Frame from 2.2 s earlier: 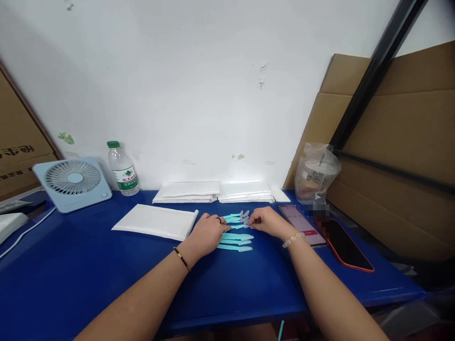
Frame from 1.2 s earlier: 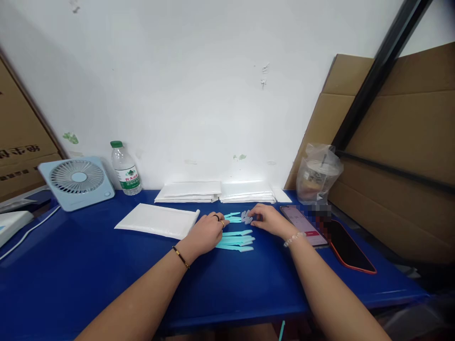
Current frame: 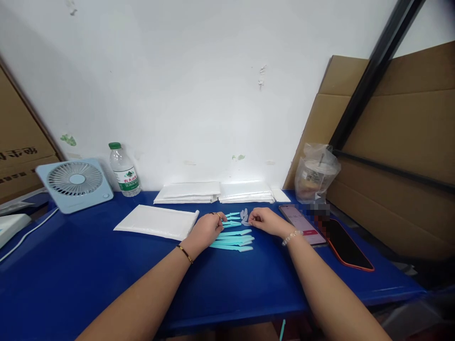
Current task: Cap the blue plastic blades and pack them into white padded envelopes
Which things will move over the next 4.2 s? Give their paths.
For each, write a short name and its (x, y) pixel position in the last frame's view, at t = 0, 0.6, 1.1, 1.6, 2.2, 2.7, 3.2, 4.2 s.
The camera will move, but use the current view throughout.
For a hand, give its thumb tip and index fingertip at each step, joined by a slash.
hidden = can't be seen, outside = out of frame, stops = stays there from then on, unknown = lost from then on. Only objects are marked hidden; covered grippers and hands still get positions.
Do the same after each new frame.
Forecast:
bunch of blue plastic blades: (233, 240) (233, 240) (233, 240) (233, 240) (233, 240) (233, 240) (233, 240) (236, 258)
left hand: (221, 227)/(226, 223) (226, 229)/(230, 224) (229, 234)/(230, 231) (234, 235)/(231, 220) (236, 238)/(232, 224) (234, 236)/(229, 218) (234, 237)/(228, 222) (227, 253)/(228, 249)
right hand: (251, 222)/(251, 225) (248, 222)/(244, 223) (246, 224)/(245, 227) (244, 213)/(242, 215) (241, 219)/(239, 220) (251, 211)/(241, 211) (247, 214)/(245, 213) (235, 256)/(236, 249)

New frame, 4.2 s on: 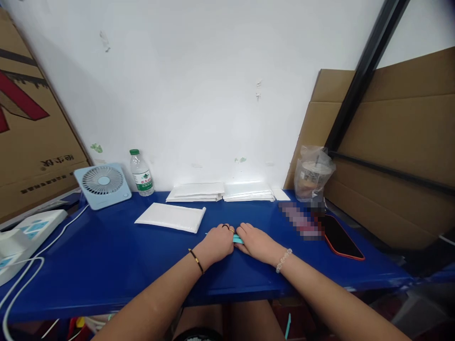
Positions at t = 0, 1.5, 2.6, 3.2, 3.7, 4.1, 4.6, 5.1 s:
white padded envelope: (171, 217) (171, 217) (205, 214) (208, 216) (209, 222) (195, 172) (195, 185) (195, 185)
bunch of blue plastic blades: (237, 240) (274, 227) (240, 196) hidden hidden hidden hidden hidden
left hand: (231, 242)/(231, 238) (206, 257)/(211, 219) (218, 223)/(222, 201) (205, 204)/(210, 187) (204, 199)/(211, 196) (148, 198)/(151, 196) (174, 198)/(176, 199) (214, 207)/(214, 208)
right hand: (237, 244)/(238, 239) (260, 218)/(261, 228) (236, 185)/(231, 195) (213, 186)/(217, 188) (208, 203)/(217, 200) (216, 165)/(218, 172) (252, 192)/(246, 186) (274, 188)/(270, 183)

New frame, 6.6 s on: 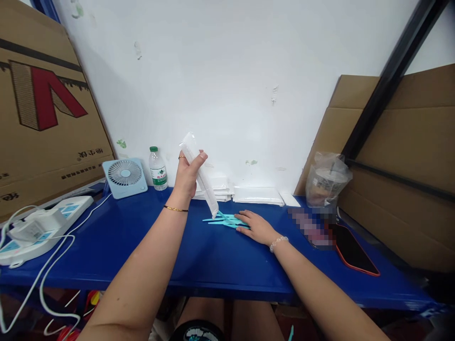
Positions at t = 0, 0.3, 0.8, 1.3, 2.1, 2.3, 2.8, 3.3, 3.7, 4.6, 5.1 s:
white padded envelope: (200, 175) (209, 178) (187, 190) (179, 186) (173, 212) stops
pile of blue plastic blades: (226, 221) (226, 221) (227, 221) (237, 218) stops
left hand: (204, 155)/(198, 149) (212, 160)/(206, 153) (168, 175)/(171, 175) (179, 183)/(183, 166) (232, 211)/(233, 214) (230, 208)/(231, 212) (228, 216)/(224, 218) (231, 215)/(231, 211) (234, 218)/(232, 215) (230, 221)/(229, 221) (232, 218)/(231, 212)
right hand: (238, 229)/(234, 216) (238, 229)/(234, 215) (239, 230)/(234, 216) (252, 215)/(247, 208) (245, 214)/(246, 216) (251, 214)/(253, 215) (245, 213)/(243, 213) (253, 214)/(253, 214) (252, 222)/(253, 221) (241, 222)/(240, 219) (258, 227)/(258, 224)

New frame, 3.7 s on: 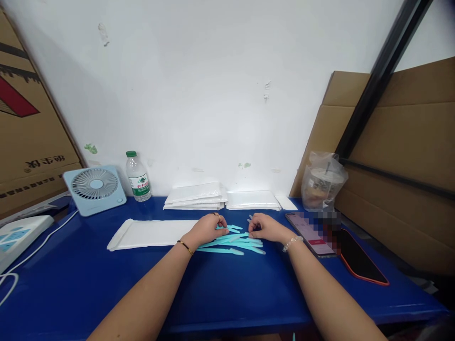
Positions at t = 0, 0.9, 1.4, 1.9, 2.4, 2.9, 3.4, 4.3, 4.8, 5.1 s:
blue plastic blade: (221, 251) (221, 251) (221, 251) (221, 251) (221, 251) (221, 251) (221, 251) (221, 251) (225, 250) (228, 231)
left hand: (229, 231)/(226, 228) (225, 235)/(223, 236) (226, 231)/(225, 224) (232, 228)/(230, 227) (225, 232)/(226, 223) (227, 227)/(227, 232) (230, 241)/(227, 240) (226, 234)/(224, 235) (228, 254)/(225, 248) (230, 234)/(225, 234)
right hand: (249, 234)/(251, 232) (237, 236)/(236, 232) (256, 241)/(256, 236) (250, 231)/(249, 231) (254, 241)/(255, 237) (250, 232)/(250, 233) (249, 233)/(251, 236) (251, 240)/(251, 240) (249, 228)/(248, 230) (242, 230)/(242, 229)

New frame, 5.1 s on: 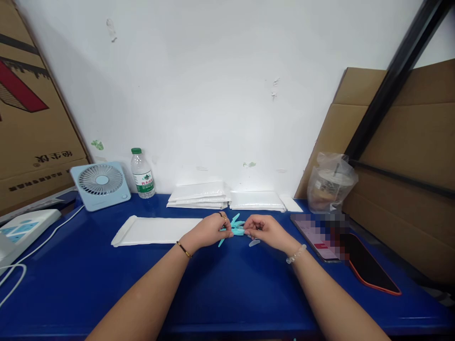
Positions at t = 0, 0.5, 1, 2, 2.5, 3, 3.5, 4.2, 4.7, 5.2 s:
blue plastic blade: (232, 231) (226, 211) (233, 217) (237, 245) (239, 249) stops
blue plastic blade: hidden hidden hidden hidden hidden (229, 218) (234, 219) (232, 243) stops
left hand: (233, 234)/(229, 234) (227, 212)/(228, 214) (232, 219)/(232, 221) (241, 252)/(238, 242) (225, 227)/(224, 227) (226, 219)/(223, 222) (230, 221)/(227, 224) (225, 229)/(224, 230) (225, 221)/(223, 225) (229, 233)/(226, 236)
right hand: (247, 231)/(246, 230) (261, 208)/(257, 210) (252, 214)/(250, 214) (260, 229)/(258, 226) (256, 216)/(258, 215) (257, 212)/(256, 212) (251, 215)/(251, 220) (256, 231)/(255, 232) (258, 216)/(257, 215) (252, 226)/(251, 227)

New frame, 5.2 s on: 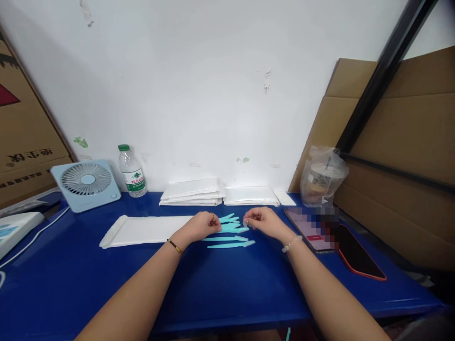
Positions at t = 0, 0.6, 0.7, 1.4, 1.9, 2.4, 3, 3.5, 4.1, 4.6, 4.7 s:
left hand: (222, 229)/(220, 232) (218, 222)/(216, 228) (217, 221)/(216, 227) (220, 228)/(220, 229) (216, 231)/(216, 232) (218, 231)/(218, 231) (220, 227)/(218, 230) (222, 229)/(220, 228) (218, 224)/(216, 225) (222, 226)/(220, 227) (223, 228)/(221, 228)
right hand: (245, 221)/(245, 222) (251, 222)/(251, 224) (251, 222)/(251, 223) (252, 221)/(251, 223) (256, 225)/(256, 226) (252, 222)/(252, 225) (246, 227)/(247, 228) (250, 222)/(247, 222) (251, 221)/(250, 224) (245, 226)/(244, 229) (245, 227)/(244, 230)

